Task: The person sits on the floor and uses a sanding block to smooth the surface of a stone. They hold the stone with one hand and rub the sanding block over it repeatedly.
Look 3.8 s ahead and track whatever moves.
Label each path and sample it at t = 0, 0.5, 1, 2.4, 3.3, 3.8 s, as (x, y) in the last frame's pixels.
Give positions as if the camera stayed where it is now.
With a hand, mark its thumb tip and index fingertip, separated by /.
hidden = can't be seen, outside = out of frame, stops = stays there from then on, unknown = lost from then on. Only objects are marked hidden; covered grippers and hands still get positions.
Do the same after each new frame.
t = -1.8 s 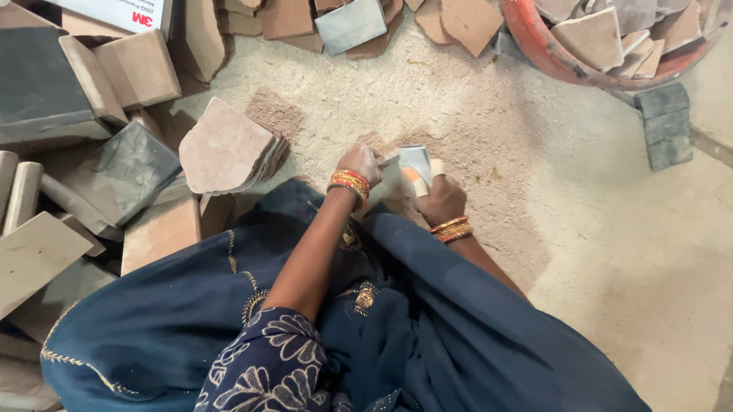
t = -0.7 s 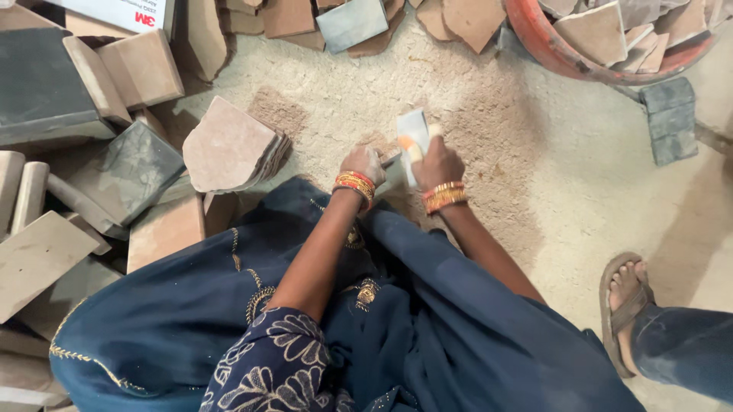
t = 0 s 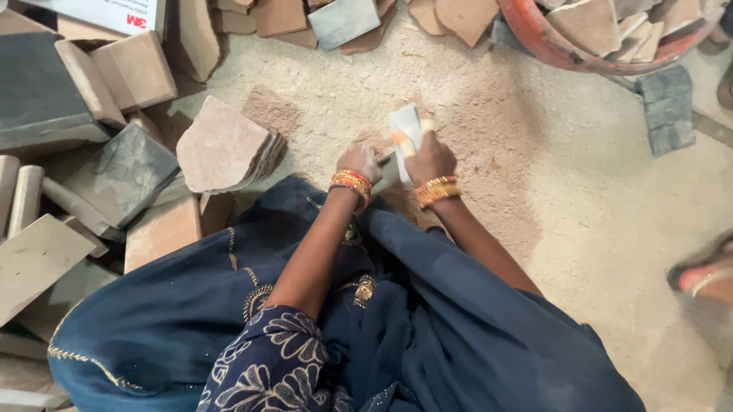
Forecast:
pale grey sanding block: (407, 137) (422, 166) (409, 133) (387, 151) (380, 128) (400, 164)
right hand: (412, 151)/(423, 146) (425, 177)/(441, 172) (409, 134)/(423, 133) (394, 165)/(405, 159) (388, 144)/(398, 134) (401, 168)/(417, 161)

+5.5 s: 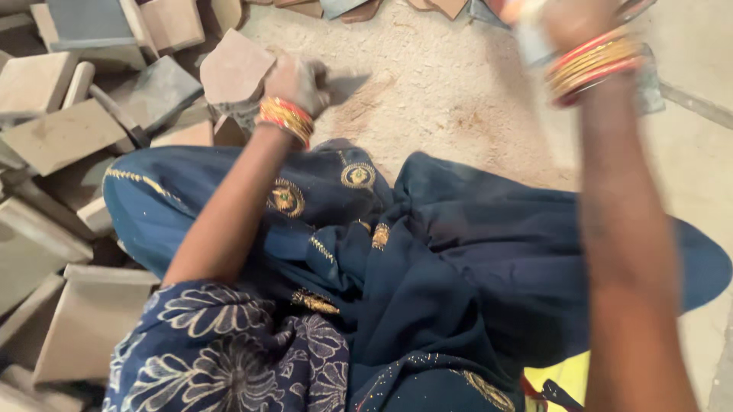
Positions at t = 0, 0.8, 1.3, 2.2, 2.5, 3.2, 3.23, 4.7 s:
pale grey sanding block: hidden hidden (384, 122) (360, 118) (375, 114) (392, 143) (396, 140) (377, 135)
small flat stone piece: (337, 87) (361, 129) (354, 127) (351, 136) (354, 132) (357, 131) (358, 130) (354, 137)
left hand: (325, 92)/(324, 81) (365, 132)/(365, 123) (346, 144)/(342, 137) (348, 150)/(354, 130) (347, 147)/(354, 134) stops

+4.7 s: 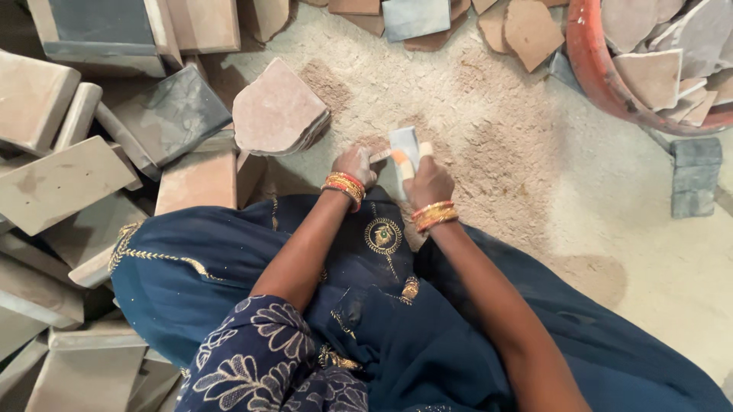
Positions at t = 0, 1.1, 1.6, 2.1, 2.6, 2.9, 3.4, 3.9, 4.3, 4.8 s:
small flat stone piece: (380, 156) (392, 138) (380, 166) (365, 155) (355, 157) (364, 160) (370, 156) (379, 159) stops
left hand: (371, 171)/(379, 157) (383, 154)/(383, 144) (368, 175)/(367, 158) (368, 171)/(363, 159) (357, 168)/(355, 158) (357, 168)/(357, 158) (376, 172)/(377, 154) (386, 171)/(381, 159) (388, 167)/(383, 160) (385, 170)/(384, 154)
right hand: (410, 170)/(421, 166) (424, 154)/(423, 146) (400, 174)/(401, 168) (382, 185)/(386, 166) (379, 178)/(383, 150) (398, 156)/(404, 154) (391, 152)/(409, 143) (401, 159)/(414, 158) stops

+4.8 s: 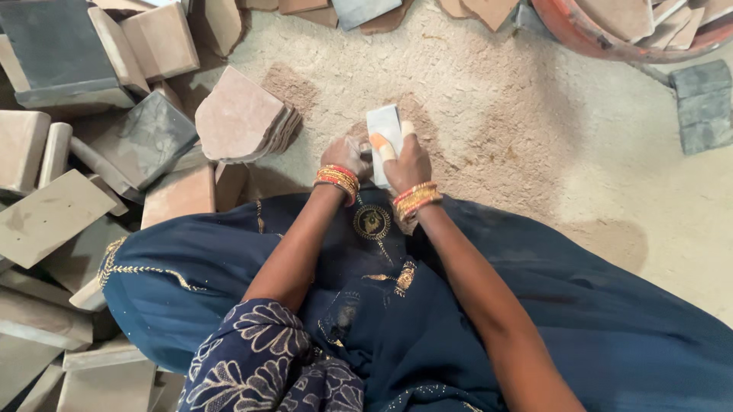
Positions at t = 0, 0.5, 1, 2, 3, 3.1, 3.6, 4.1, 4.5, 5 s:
pale grey sanding block: (385, 144) (392, 135) (386, 117) (380, 109) (395, 128) (388, 114) (407, 148) (403, 148) (409, 161) (405, 164)
small flat stone piece: (365, 153) (368, 144) (374, 148) hidden (385, 146) (386, 146) (388, 145) (387, 153) (383, 146) (388, 153)
left hand: (375, 161)/(372, 144) (371, 155)/(366, 147) (376, 158)/(375, 147) (374, 159)/(373, 145) (385, 154)/(386, 149) (386, 151)/(385, 149) (387, 155)/(385, 149) (385, 158)/(385, 153) (380, 160)/(378, 149) (387, 158)/(386, 153)
right hand: (385, 145)/(400, 141) (385, 126)/(387, 122) (380, 117)/(400, 113) (387, 115)/(402, 105) (406, 146)/(414, 134) (399, 135)/(409, 122) (396, 139)/(419, 140) (416, 160)/(425, 153) (407, 157)/(424, 152) (414, 178)/(424, 168)

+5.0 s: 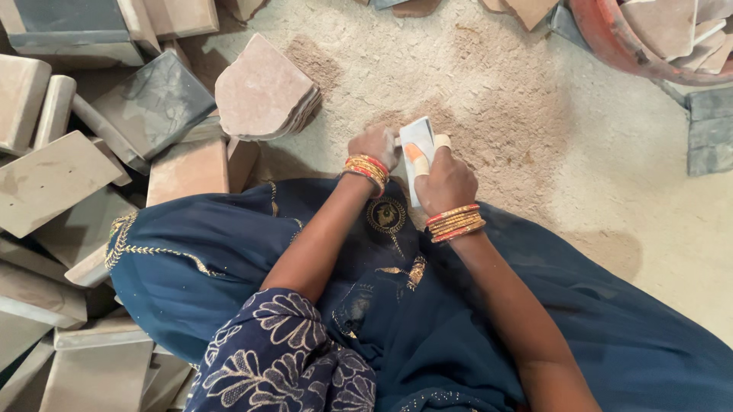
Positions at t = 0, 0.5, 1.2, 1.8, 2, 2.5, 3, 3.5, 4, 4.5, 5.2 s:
pale grey sanding block: (418, 157) (425, 154) (417, 145) (425, 121) (421, 142) (378, 142) (360, 113) (414, 140) (387, 146) (384, 152) (383, 126)
small flat stone piece: (397, 143) (402, 140) (400, 140) (390, 138) (386, 131) (337, 132) (333, 134) (347, 127) (346, 132) (353, 143) (359, 145)
left hand: (396, 148)/(394, 143) (397, 147)/(391, 143) (398, 146)/(395, 144) (393, 147)/(392, 138) (392, 140)/(386, 134) (345, 143)/(344, 123) (342, 146)/(344, 129) (346, 138)/(330, 121) (340, 143)/(341, 123) (350, 145)/(343, 139) (347, 146)/(344, 140)
right hand: (426, 172)/(437, 163) (436, 169)/(448, 160) (424, 170)/(434, 165) (418, 112)/(428, 112) (420, 126)/(419, 126) (374, 133)/(390, 129) (365, 131)/(375, 126) (404, 132)/(420, 133) (383, 135)/(390, 136) (384, 137)/(385, 142) (385, 126)/(399, 126)

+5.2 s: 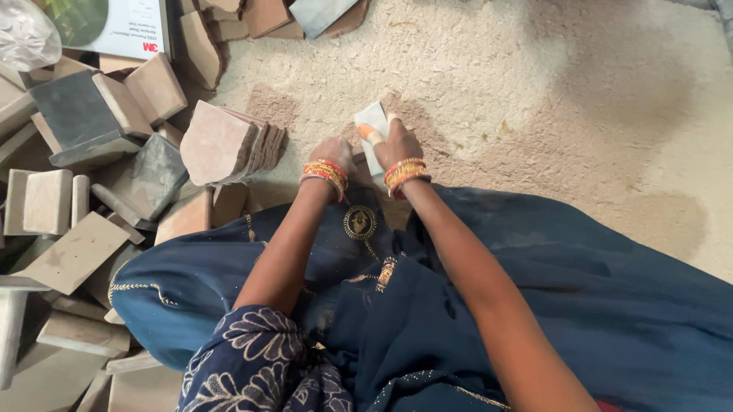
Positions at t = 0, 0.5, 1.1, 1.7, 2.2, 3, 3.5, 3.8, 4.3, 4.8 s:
pale grey sanding block: (373, 136) (375, 133) (386, 148) (362, 163) (368, 152) (383, 148) (378, 152) (369, 135) (392, 168) (380, 149)
small flat stone piece: (359, 159) (358, 160) (362, 157) (339, 161) (351, 169) (352, 159) (355, 162) (354, 162) (352, 159) (356, 164)
left hand: (347, 163)/(344, 159) (352, 167)/(345, 160) (349, 163)/(351, 155) (330, 179)/(329, 165) (339, 182)/(342, 171) (334, 178)/(340, 159) (348, 177)/(345, 162) (346, 178)/(345, 166) (340, 176)/(335, 166) (344, 178)/(346, 167)
right hand: (373, 135)/(390, 132) (370, 132)/(391, 130) (372, 129)/(388, 136) (346, 156)/(365, 154) (355, 149)/(380, 143) (366, 141)/(381, 140) (376, 148)/(388, 139) (381, 143)/(387, 130) (378, 163)/(393, 160) (368, 143)/(388, 140)

